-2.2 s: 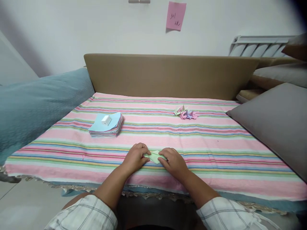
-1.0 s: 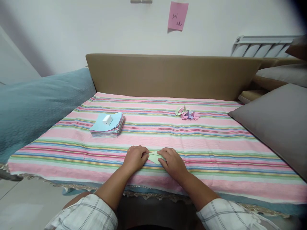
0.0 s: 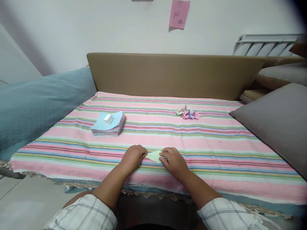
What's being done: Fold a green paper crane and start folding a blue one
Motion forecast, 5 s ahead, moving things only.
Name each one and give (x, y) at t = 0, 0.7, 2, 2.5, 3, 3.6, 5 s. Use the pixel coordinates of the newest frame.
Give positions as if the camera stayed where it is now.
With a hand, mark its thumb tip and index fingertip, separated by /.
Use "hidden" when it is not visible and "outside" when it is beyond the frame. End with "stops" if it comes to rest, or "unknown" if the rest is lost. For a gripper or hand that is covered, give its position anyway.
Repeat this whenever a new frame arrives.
light green folded origami paper: (155, 156) (156, 156) (161, 156) (160, 155) (159, 156) (162, 156) (165, 157)
left hand: (144, 155)/(147, 156) (141, 157)/(144, 159) (155, 180)/(162, 161) (155, 181)/(162, 161) (156, 181)/(163, 160) stops
right hand: (161, 157)/(159, 155) (161, 157)/(159, 156) (167, 158)/(164, 153) (164, 158)/(159, 150) (163, 158)/(159, 153) (166, 158)/(162, 153) (177, 154)/(173, 155)

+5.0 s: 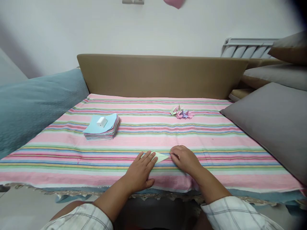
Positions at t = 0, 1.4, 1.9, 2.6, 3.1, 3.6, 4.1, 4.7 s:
light green folded origami paper: (160, 157) (152, 159) (150, 158) stops
left hand: (153, 181)/(159, 159) (152, 181)/(152, 156) (150, 185)/(152, 163) (143, 186)/(147, 162) (140, 177)/(138, 158) (144, 158)/(146, 154) (144, 158)/(145, 156) (138, 157)/(142, 152)
right hand: (172, 154)/(169, 155) (153, 168)/(150, 155) (155, 162)/(151, 155) stops

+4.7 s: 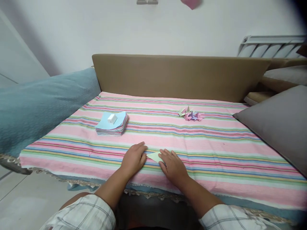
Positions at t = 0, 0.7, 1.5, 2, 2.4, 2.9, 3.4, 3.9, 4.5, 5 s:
light green folded origami paper: (156, 157) (156, 157) (161, 157) (164, 156) (164, 156) (164, 156) (163, 154) (166, 153) stops
left hand: (145, 155)/(149, 150) (151, 160)/(152, 155) (153, 170)/(162, 157) (155, 172)/(165, 163) (155, 172)/(165, 163) (155, 171)/(165, 161) (160, 157)/(161, 157) (165, 168)/(166, 153) (166, 175)/(166, 156) (166, 175)/(167, 156)
right hand: (161, 162)/(158, 156) (161, 162)/(157, 155) (161, 161)/(160, 151) (171, 159)/(169, 149) (171, 160)/(166, 151) (169, 161)/(165, 155) (168, 159)/(164, 156) (168, 151)/(167, 148) (168, 164)/(165, 158) (168, 159)/(166, 151)

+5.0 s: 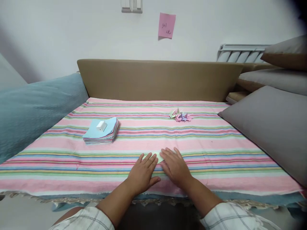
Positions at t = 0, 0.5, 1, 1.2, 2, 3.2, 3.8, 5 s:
light green folded origami paper: (159, 157) (155, 159) (154, 161) (155, 161) (160, 158) (160, 157) (160, 157) (152, 158)
left hand: (161, 180)/(160, 160) (158, 176)/(159, 160) (156, 177)/(155, 164) (156, 177)/(156, 163) (161, 179)/(158, 159) (160, 179)/(158, 160) (160, 179)/(158, 159) (148, 181)/(149, 160)
right hand: (161, 163)/(159, 155) (150, 173)/(152, 153) (150, 174)/(153, 155) (150, 173)/(153, 155) (163, 172)/(170, 155) (157, 169)/(162, 151) (161, 176)/(161, 160) unknown

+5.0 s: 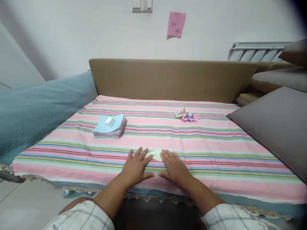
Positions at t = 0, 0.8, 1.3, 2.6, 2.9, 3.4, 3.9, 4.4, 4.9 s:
left hand: (152, 176)/(153, 156) (159, 160)/(159, 161) (159, 160)/(158, 160) (158, 157)/(155, 157) (155, 156)/(159, 157) (156, 156)/(161, 157) (156, 156)/(161, 157) (156, 159)/(162, 159) (150, 159)/(154, 159)

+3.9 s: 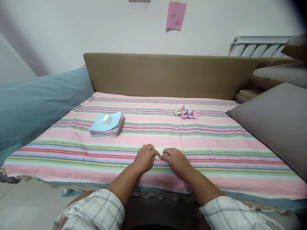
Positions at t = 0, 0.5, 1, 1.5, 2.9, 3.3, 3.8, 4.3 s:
left hand: (155, 155)/(160, 155) (156, 157)/(162, 157) (150, 158)/(153, 158) (160, 171)/(165, 165) (155, 163)/(159, 162) (159, 164)/(158, 162) (159, 160)/(156, 162) (158, 159)/(156, 160)
right hand: (166, 159)/(159, 158) (168, 157)/(161, 158) (169, 157)/(162, 159) (170, 159)/(163, 159) (164, 164)/(163, 162) (164, 163)/(164, 162) (165, 161)/(165, 163) (163, 159)/(165, 162)

